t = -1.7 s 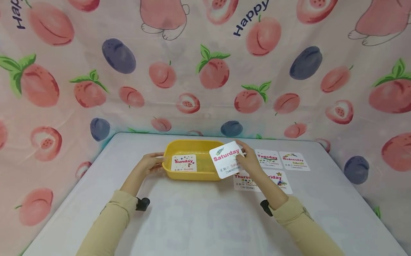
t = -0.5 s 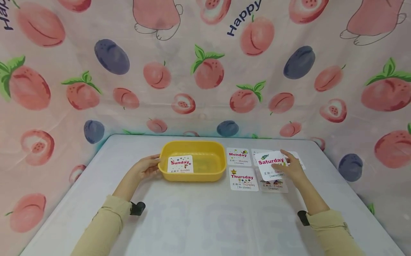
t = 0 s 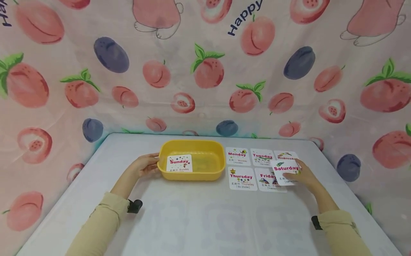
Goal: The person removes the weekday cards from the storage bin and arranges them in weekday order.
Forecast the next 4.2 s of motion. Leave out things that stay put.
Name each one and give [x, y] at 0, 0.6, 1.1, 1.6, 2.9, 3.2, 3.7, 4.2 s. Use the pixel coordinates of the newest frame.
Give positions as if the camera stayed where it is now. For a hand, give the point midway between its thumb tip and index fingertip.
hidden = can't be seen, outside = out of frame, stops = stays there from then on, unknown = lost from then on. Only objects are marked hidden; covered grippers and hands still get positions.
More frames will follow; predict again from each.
white Saturday card: [287, 172] [299, 178] hidden hidden [299, 182] stops
right hand: [290, 166] [300, 172] unknown

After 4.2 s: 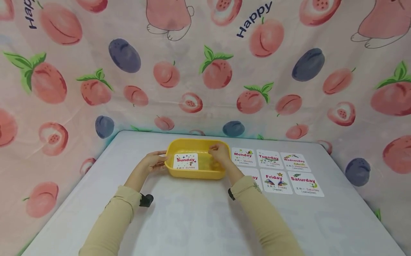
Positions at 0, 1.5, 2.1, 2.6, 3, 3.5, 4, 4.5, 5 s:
white Sunday card: [186, 162] [184, 162] [183, 158] [188, 152] [190, 147] [190, 142] [203, 149] [226, 157] [245, 177]
right hand: [209, 150] [199, 157] [195, 156] [200, 147] [202, 144] [203, 139] [217, 142] [239, 151] [257, 169]

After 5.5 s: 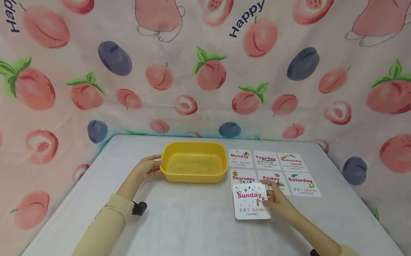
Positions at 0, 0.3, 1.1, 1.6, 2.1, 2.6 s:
white Sunday card: [251, 201] [254, 208] [251, 214] stops
right hand: [262, 191] [264, 199] [258, 205] [254, 207] stops

